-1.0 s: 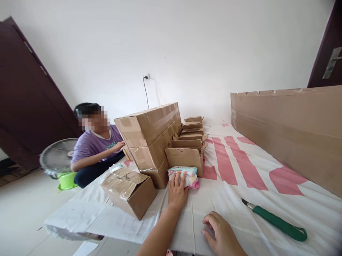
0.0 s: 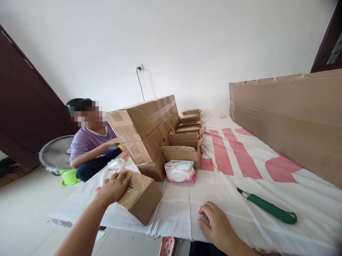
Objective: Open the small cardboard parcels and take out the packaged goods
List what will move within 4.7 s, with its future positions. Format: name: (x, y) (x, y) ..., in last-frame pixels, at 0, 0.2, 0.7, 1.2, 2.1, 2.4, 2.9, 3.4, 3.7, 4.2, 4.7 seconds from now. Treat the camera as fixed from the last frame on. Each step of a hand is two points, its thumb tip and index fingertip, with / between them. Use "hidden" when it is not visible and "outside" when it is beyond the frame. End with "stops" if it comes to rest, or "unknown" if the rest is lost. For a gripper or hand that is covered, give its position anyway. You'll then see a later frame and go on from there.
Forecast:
small taped cardboard box: (138, 196) (144, 206) (172, 210) (210, 203) (214, 204) (211, 208) (213, 203) (212, 202) (212, 203) (213, 205) (211, 206)
green utility knife: (268, 207) (268, 207) (268, 207) (268, 207) (248, 178) (203, 189) (224, 189) (265, 189) (275, 188) (222, 188) (204, 194)
left hand: (129, 174)/(126, 171) (132, 183)/(128, 178) (154, 202)/(156, 191) (185, 208)/(184, 185) (197, 229)/(187, 187) (195, 232)/(187, 186) (198, 227)/(187, 187) (199, 223)/(187, 187) (198, 223)/(187, 187) (196, 227)/(187, 186) (197, 227)/(187, 187)
right hand: (203, 220)/(200, 218) (203, 220)/(199, 217) (207, 248)/(201, 227) (258, 230)/(257, 234) (257, 186)/(249, 175) (208, 190)/(203, 184) (233, 190)/(227, 187) (272, 190)/(263, 186) (284, 186)/(275, 181) (237, 186)/(229, 180) (218, 192)/(212, 188)

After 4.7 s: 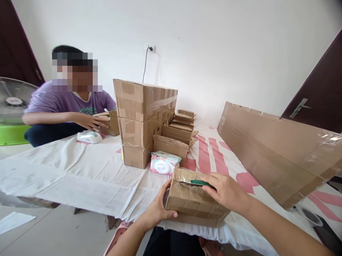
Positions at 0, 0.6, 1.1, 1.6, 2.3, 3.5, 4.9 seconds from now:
green utility knife: (200, 183) (237, 185) (242, 212) stops
right hand: (205, 186)/(200, 182) (239, 190)/(236, 184) (228, 182)/(226, 177) (185, 198)/(188, 189) (179, 184)/(179, 186) (184, 183)/(180, 181) (237, 180)/(237, 184)

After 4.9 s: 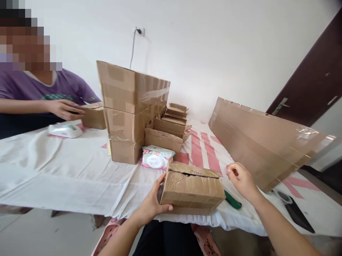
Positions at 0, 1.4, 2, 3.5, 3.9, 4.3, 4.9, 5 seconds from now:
white and yellow pouch: hidden hidden (191, 191) (191, 191) (191, 191) (191, 191) (197, 191) (201, 192)
left hand: (173, 206)/(166, 173) (173, 206)/(166, 173) (175, 203)/(169, 173) (189, 203)/(190, 192) (154, 193)/(161, 187) (170, 170)/(173, 173) (201, 194)/(192, 188) (204, 193)/(196, 188)
right hand: (230, 171)/(229, 175) (234, 192)/(227, 195) (206, 205)/(206, 194) (208, 215)/(205, 177) stops

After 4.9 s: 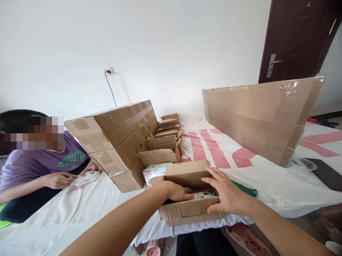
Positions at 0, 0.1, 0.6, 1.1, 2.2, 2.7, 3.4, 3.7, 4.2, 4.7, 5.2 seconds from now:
small taped cardboard box: (189, 194) (189, 194) (188, 196) (188, 199) (187, 199) (187, 199) (145, 199) (155, 182) (156, 172) (158, 164) (155, 163)
white and yellow pouch: (200, 195) (203, 194) (202, 196) (184, 169) (209, 172) (192, 197) (169, 232) (178, 204) (178, 196) (179, 194) (166, 181)
left hand: (199, 198)/(195, 193) (200, 197)/(198, 192) (193, 212)/(197, 198) (173, 160)/(166, 169) (187, 167)/(185, 170) outside/(155, 239) (139, 227)/(133, 222) (150, 205)/(141, 204) (155, 196)/(144, 195) (160, 183)/(149, 179) (150, 184)/(151, 181)
right hand: (207, 218)/(202, 179) (207, 218)/(202, 179) (207, 218)/(202, 179) (211, 202)/(203, 165) (215, 184)/(210, 167) unknown

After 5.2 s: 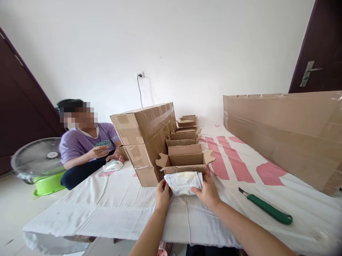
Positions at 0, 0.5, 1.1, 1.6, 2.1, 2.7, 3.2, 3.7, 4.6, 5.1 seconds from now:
left hand: (168, 183)/(169, 180) (173, 185)/(171, 188) (171, 181)/(167, 184) (165, 181)/(163, 183) (167, 181)/(166, 184) (167, 180)/(165, 188) (166, 180)/(167, 190) (165, 181)/(167, 189) (169, 181)/(168, 182) (167, 180)/(168, 188)
right hand: (192, 189)/(196, 181) (198, 183)/(203, 182) (202, 181)/(203, 183) (195, 189)/(199, 189) (196, 189)/(197, 191) (195, 189)/(197, 190) (195, 188)/(199, 196) (191, 195)/(194, 196) stops

